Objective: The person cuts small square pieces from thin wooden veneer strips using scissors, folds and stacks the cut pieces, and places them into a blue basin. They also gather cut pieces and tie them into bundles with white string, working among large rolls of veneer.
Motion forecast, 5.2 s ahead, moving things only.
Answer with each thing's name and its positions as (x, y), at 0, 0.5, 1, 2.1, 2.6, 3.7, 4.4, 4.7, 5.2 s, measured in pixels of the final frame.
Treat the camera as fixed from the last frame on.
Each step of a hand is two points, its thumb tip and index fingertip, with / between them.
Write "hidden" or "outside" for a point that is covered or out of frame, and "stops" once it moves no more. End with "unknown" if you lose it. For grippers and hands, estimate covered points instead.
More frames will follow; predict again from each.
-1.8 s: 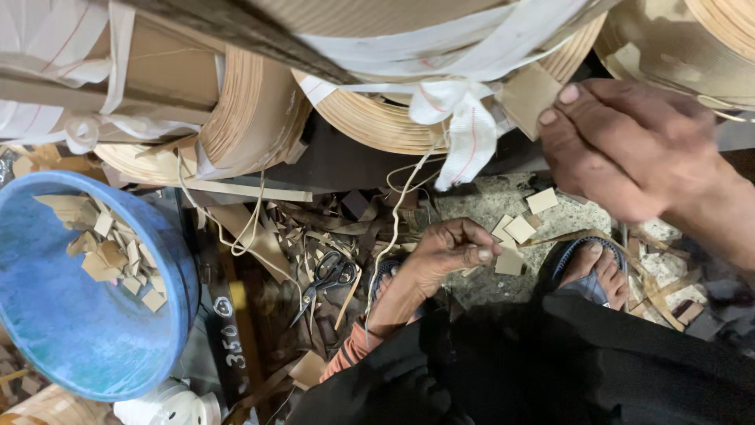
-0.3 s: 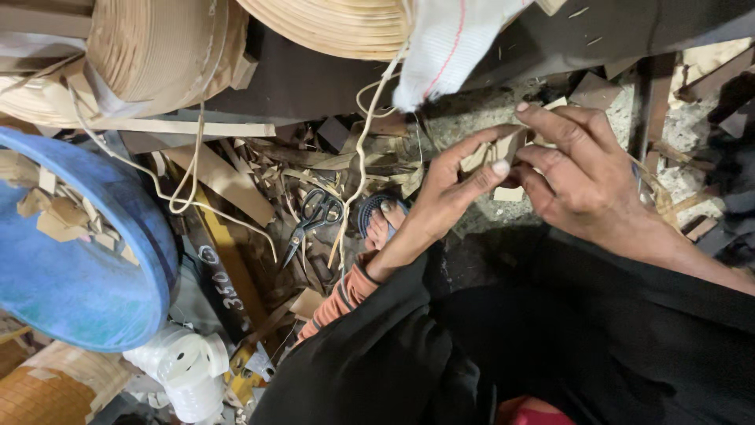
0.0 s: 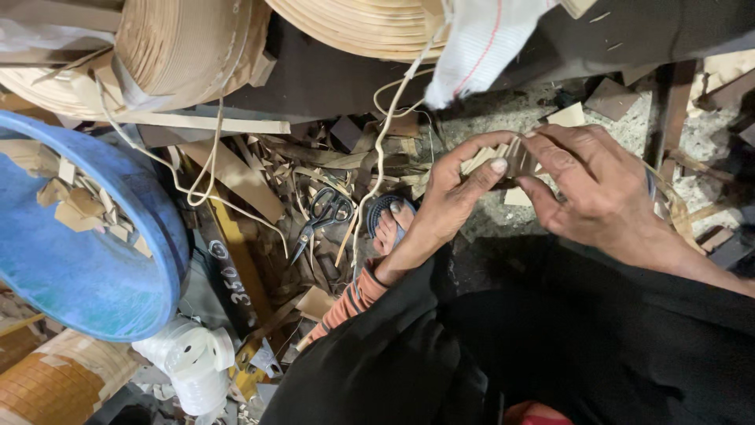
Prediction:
stack of tan square pieces: (518, 157) (504, 171) (513, 172) (502, 166) (526, 165) outside outside outside outside
left hand: (502, 165)/(513, 142) (497, 164)/(495, 150) (507, 188)/(501, 174) (475, 161)/(472, 152) (524, 179)/(502, 172) (609, 146)/(620, 121) outside outside (615, 160)/(613, 124)
right hand: (526, 173)/(531, 134) (517, 186)/(508, 153) (516, 194)/(515, 149) (501, 184)/(515, 135) (532, 193)/(537, 145) outside outside outside outside

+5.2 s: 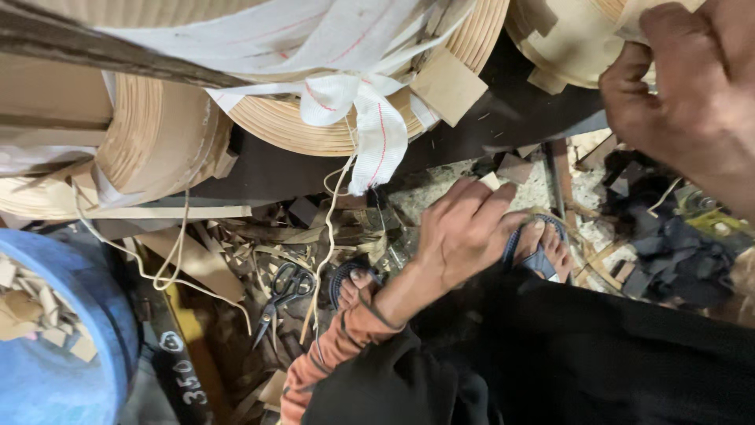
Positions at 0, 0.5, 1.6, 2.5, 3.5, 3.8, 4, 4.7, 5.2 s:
stack of tan square pieces: hidden (445, 242) hidden (453, 238) (461, 233) (470, 219) (467, 224) stops
left hand: (518, 218)/(509, 192) (432, 240)/(451, 209) (467, 263)/(463, 240) (462, 253)/(459, 222) (446, 241)/(452, 222) (444, 238)/(447, 216) (455, 239)/(455, 225) (463, 240)/(452, 236) (465, 237)/(449, 235)
right hand: (655, 51)/(646, 36) (550, 205)/(534, 192) (485, 224)/(486, 217) (486, 234)/(463, 214) (473, 234)/(468, 211) (481, 219)/(486, 208) (473, 227)/(488, 206) (474, 240)/(478, 228) (470, 244)/(475, 206)

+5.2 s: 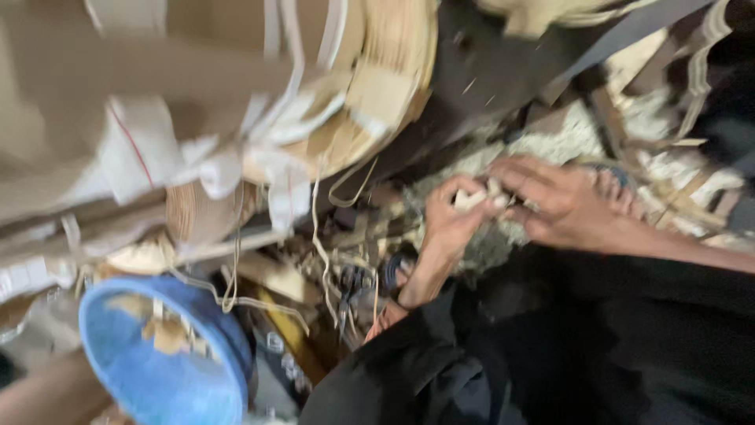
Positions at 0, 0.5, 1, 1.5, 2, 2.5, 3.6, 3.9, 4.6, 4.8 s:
stack of tan square pieces: (495, 192) (586, 232) outside outside outside outside hidden hidden hidden hidden
stack of tan square pieces: hidden (493, 219) (498, 193) (477, 195) (473, 199) (470, 201) (456, 197) (482, 184) (493, 176) (497, 174)
left hand: (499, 202)/(483, 204) (515, 236)/(508, 224) (524, 205)/(514, 197) (504, 204)/(493, 199) (500, 207)/(490, 202) (498, 207)/(488, 203) (458, 203)/(459, 168) (486, 192)/(479, 161) (490, 191)/(486, 164) (484, 183)/(471, 157)
right hand: (502, 210)/(493, 171) (542, 230)/(519, 220) outside outside outside (699, 114)/(691, 111) (534, 186)/(512, 179) (497, 191)/(502, 178) (501, 177)/(506, 163) (503, 177)/(509, 166)

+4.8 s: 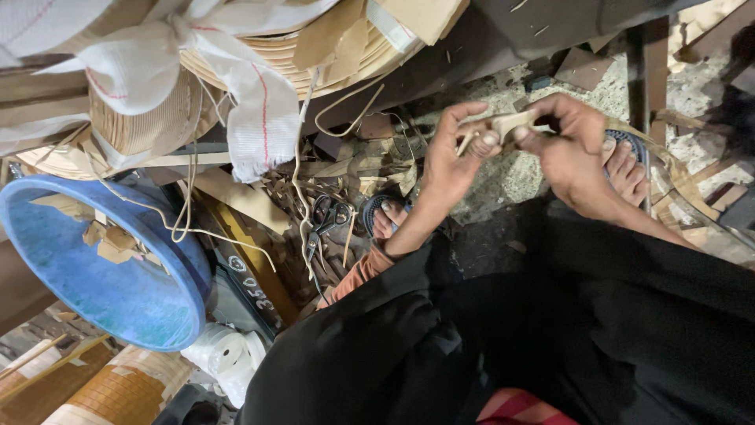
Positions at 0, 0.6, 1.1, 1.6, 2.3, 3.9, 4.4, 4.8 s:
stack of tan square pieces: (507, 126) (499, 142) (490, 141) (473, 151) (471, 153) hidden hidden hidden
left hand: (491, 134)/(483, 101) (494, 155)/(477, 146) (488, 154)/(471, 150) (472, 157)/(459, 152) (456, 165)/(458, 156) (89, 248)/(70, 243) (153, 200)/(93, 194) (170, 209)/(118, 202)
right hand: (513, 132)/(522, 120) (514, 142)/(518, 127) (496, 145)/(505, 138) (477, 175)/(476, 152) (482, 181)/(472, 160) unknown

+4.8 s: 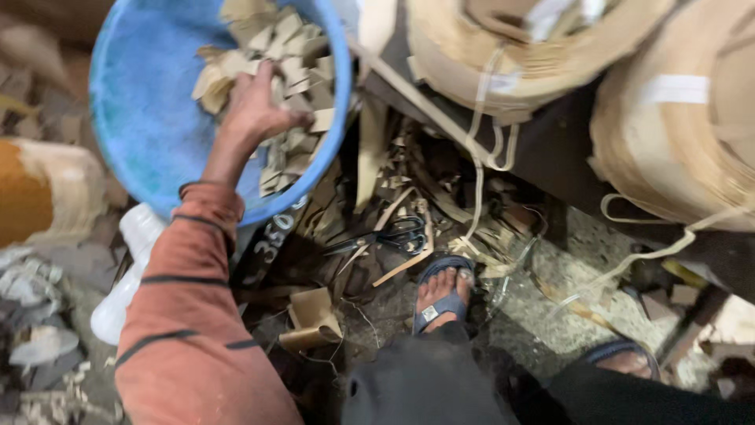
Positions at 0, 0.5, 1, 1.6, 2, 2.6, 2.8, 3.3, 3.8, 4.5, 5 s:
handful of tan square pieces: hidden (248, 84) (247, 99) (394, 255) (543, 305) (576, 303) (578, 306) (576, 295) (585, 281) (570, 301) (576, 300)
left hand: (309, 121)/(278, 69) (289, 120)/(271, 87) (243, 118)/(240, 113) (386, 244)/(378, 216) (551, 299)/(553, 287) (573, 289)/(591, 287) (577, 300)/(597, 292) (573, 300)/(582, 277) (591, 289)/(594, 264) (589, 316)/(584, 303) (597, 318)/(592, 304)

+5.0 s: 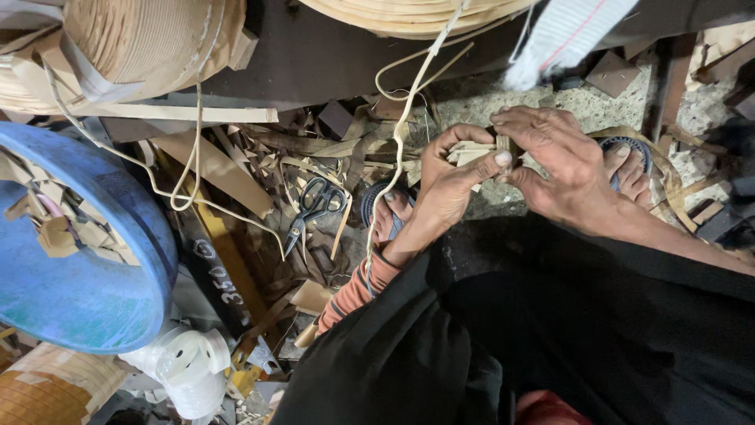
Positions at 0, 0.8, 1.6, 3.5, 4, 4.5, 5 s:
handful of tan square pieces: (471, 155) (480, 182) (364, 168) (417, 183) (528, 140) (501, 137) (504, 132)
stack of tan square pieces: (505, 153) (615, 162) hidden hidden hidden hidden hidden
left hand: (500, 158)/(491, 144) (501, 188)/(497, 173) (407, 166)/(400, 164) (439, 182)/(438, 162) (540, 143)/(562, 117) (489, 121)/(519, 108) (496, 133)/(517, 103)
right hand: (502, 166)/(500, 127) (634, 177)/(628, 159) unknown

